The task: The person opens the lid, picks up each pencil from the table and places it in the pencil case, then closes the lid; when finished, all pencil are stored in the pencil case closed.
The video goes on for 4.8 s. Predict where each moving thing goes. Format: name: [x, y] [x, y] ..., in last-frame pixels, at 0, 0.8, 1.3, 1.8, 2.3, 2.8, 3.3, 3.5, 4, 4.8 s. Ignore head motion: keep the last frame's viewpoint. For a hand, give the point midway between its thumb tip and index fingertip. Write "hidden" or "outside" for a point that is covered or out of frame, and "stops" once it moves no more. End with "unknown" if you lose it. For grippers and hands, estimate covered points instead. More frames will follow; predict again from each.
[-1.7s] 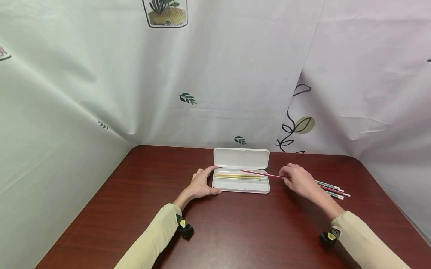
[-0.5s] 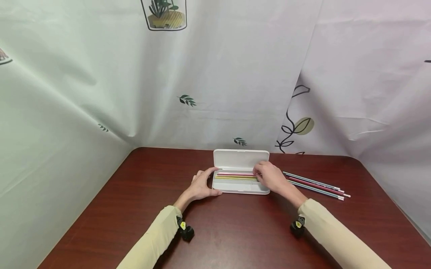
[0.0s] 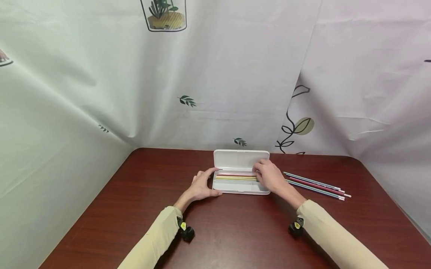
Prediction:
dark blue pencil: [312, 189] [312, 189] [312, 189] [312, 189] [310, 189] [310, 188] [311, 188] [308, 186] [285, 179] [254, 177]
right hand: [254, 174] [305, 187] [326, 199] [330, 201] [331, 200] [332, 200] [331, 200] [326, 197] [304, 187] [273, 181]

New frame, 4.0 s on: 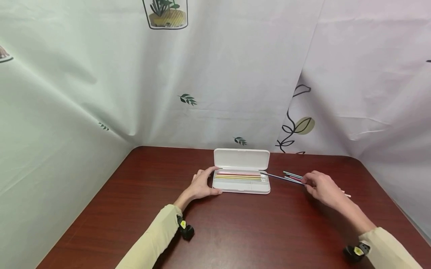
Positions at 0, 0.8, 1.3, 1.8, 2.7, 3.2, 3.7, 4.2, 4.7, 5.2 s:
dark blue pencil: [286, 179] [255, 176] [244, 177] [240, 178] stops
green pencil: [295, 180] [295, 180] [295, 180] [295, 180] [295, 180] [295, 180] [313, 187] [309, 185] [293, 180] [271, 176]
right hand: [305, 187] [273, 180] [260, 179] [256, 180] [289, 180] [325, 195] [330, 197] [327, 195] [310, 189] [287, 183]

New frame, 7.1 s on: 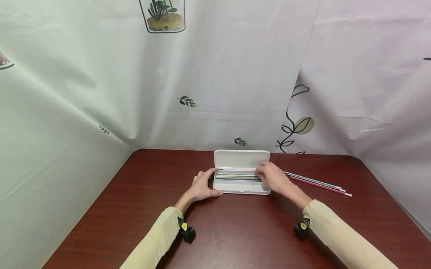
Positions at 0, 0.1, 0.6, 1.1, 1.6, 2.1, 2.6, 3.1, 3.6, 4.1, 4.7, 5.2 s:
pinkish red pencil: [321, 187] [321, 187] [321, 187] [321, 187] [321, 187] [316, 185] [318, 186] [316, 186] [301, 182] [278, 177] [252, 175] [243, 175]
right hand: [257, 178] [260, 177] [299, 181] [332, 193] [337, 196] [338, 196] [338, 196] [337, 196] [321, 191] [296, 183] [271, 178] [261, 178]

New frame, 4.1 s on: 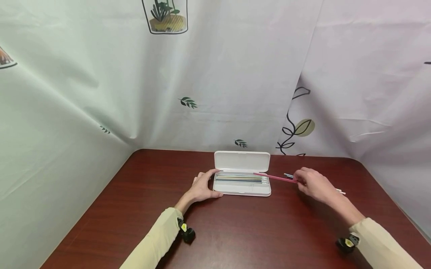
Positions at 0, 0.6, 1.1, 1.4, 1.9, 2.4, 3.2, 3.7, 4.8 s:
pinkish red pencil: [279, 179] [253, 176] [243, 176] [242, 178] stops
dark blue pencil: [290, 177] [290, 177] [290, 177] [290, 177] [290, 177] [290, 177] [290, 177] [314, 187] [314, 187]
right hand: [297, 185] [271, 180] [262, 179] [258, 180] [257, 178] [295, 180] [331, 193] stops

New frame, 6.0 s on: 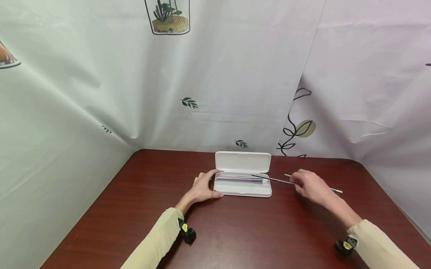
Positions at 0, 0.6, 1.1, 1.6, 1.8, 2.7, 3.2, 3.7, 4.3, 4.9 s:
dark blue pencil: [275, 179] [255, 178] [244, 179] [241, 180] stops
green pencil: [334, 190] [334, 190] [334, 190] [334, 190] [334, 190] [334, 190] [334, 190] [334, 190] [313, 182] [314, 182]
right hand: [294, 186] [273, 183] [262, 183] [257, 183] [256, 182] [273, 178] [309, 184] [328, 189] stops

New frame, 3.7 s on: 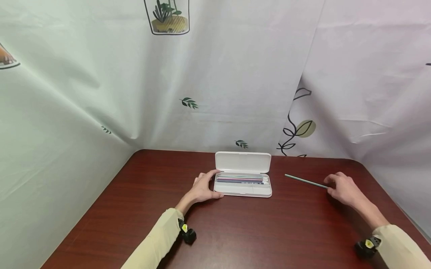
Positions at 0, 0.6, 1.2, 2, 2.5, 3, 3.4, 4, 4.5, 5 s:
green pencil: [312, 183] [314, 184] [314, 184] [311, 183] [305, 181] [288, 181] [275, 179] [252, 176] [244, 176] [243, 175]
right hand: [328, 189] [329, 189] [328, 190] [326, 191] [318, 188] [305, 186] [291, 184] [270, 180] [260, 178] [255, 176]

